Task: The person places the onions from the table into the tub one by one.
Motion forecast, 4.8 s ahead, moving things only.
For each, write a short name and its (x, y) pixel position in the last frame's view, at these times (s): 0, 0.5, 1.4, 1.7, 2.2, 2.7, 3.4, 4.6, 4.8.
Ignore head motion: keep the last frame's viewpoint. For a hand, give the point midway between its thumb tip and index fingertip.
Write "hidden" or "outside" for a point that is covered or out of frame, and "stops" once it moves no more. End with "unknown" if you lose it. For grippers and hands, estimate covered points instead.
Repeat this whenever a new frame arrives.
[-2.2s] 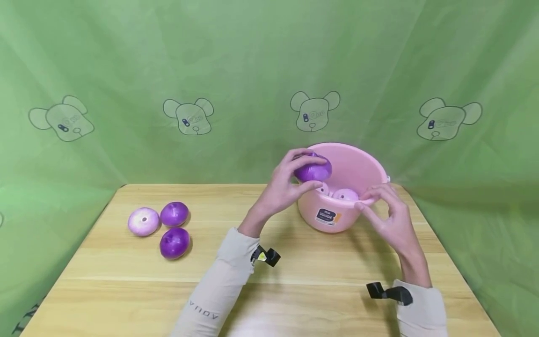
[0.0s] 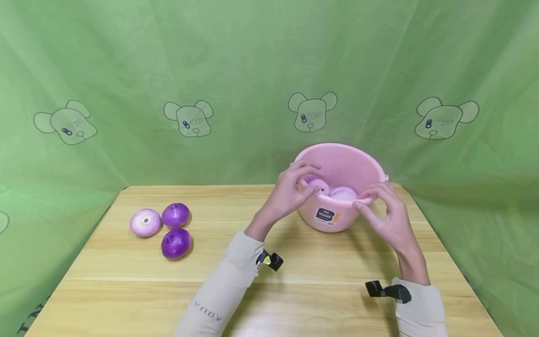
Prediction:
left hand: (333, 182) (329, 191) (312, 211) (305, 216) (289, 219) (265, 213) (226, 210) (189, 218) (184, 214)

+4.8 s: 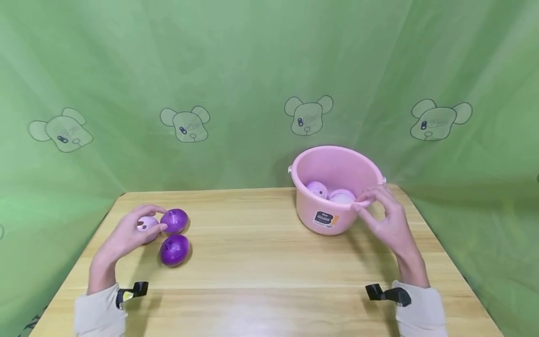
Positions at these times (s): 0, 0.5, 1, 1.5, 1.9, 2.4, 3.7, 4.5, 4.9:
purple onion with a pale root end: (147, 227) (147, 227) (148, 227) (145, 228) (139, 226) (135, 220) (142, 209) (159, 204) (161, 204)
left hand: (181, 220) (174, 219) (172, 226) (168, 230) (162, 227) (157, 220) (164, 208) (182, 204) (184, 202)

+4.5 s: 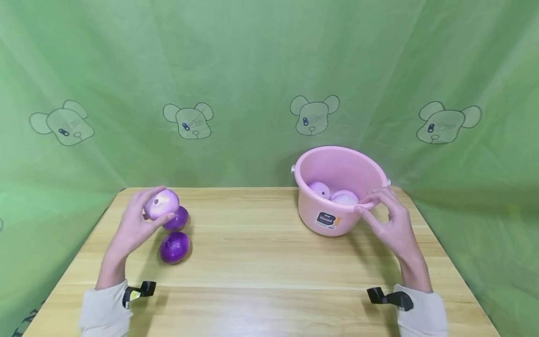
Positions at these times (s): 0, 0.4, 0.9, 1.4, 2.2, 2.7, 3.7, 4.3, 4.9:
purple onion with a pale root end: (162, 204) (164, 203) (170, 199) (179, 196) (196, 192) (207, 190) (222, 185) (230, 181) (239, 174)
left hand: (183, 201) (186, 199) (192, 196) (200, 193) (217, 190) (228, 189) (242, 184) (250, 180) (260, 173)

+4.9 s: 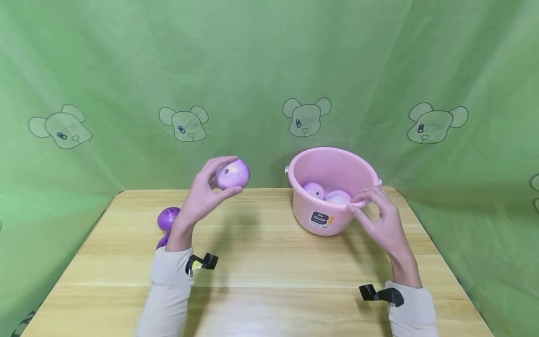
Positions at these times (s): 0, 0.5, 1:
purple onion with a pale root end: (232, 174) (249, 170) (262, 168)
left hand: (253, 174) (269, 172) (282, 170)

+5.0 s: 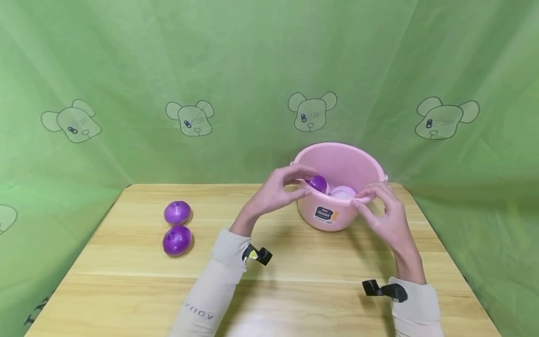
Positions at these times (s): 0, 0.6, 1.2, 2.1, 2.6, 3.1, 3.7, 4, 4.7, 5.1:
dark purple onion: (177, 241) (177, 241) (177, 241) (177, 241) (177, 241) (177, 241) (177, 241) (177, 239) (187, 235) (189, 224)
left hand: (327, 183) (311, 201) (295, 217) (257, 213) (232, 210) (214, 216) (200, 229) (202, 236) (211, 241) (215, 227)

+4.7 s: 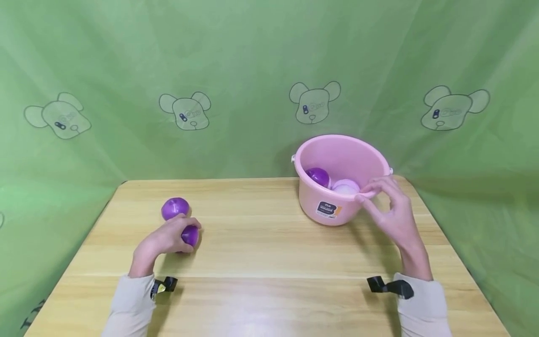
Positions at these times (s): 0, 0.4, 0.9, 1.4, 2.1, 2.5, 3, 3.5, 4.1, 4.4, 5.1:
dark purple onion: (186, 236) (187, 225) (185, 219) (183, 209) (182, 198) (183, 197) (186, 192) (192, 188) (199, 185) (205, 185) (222, 182)
left hand: (211, 239) (214, 225) (214, 218) (211, 206) (211, 196) (214, 194) (216, 189) (222, 186) (229, 182) (235, 182) (251, 179)

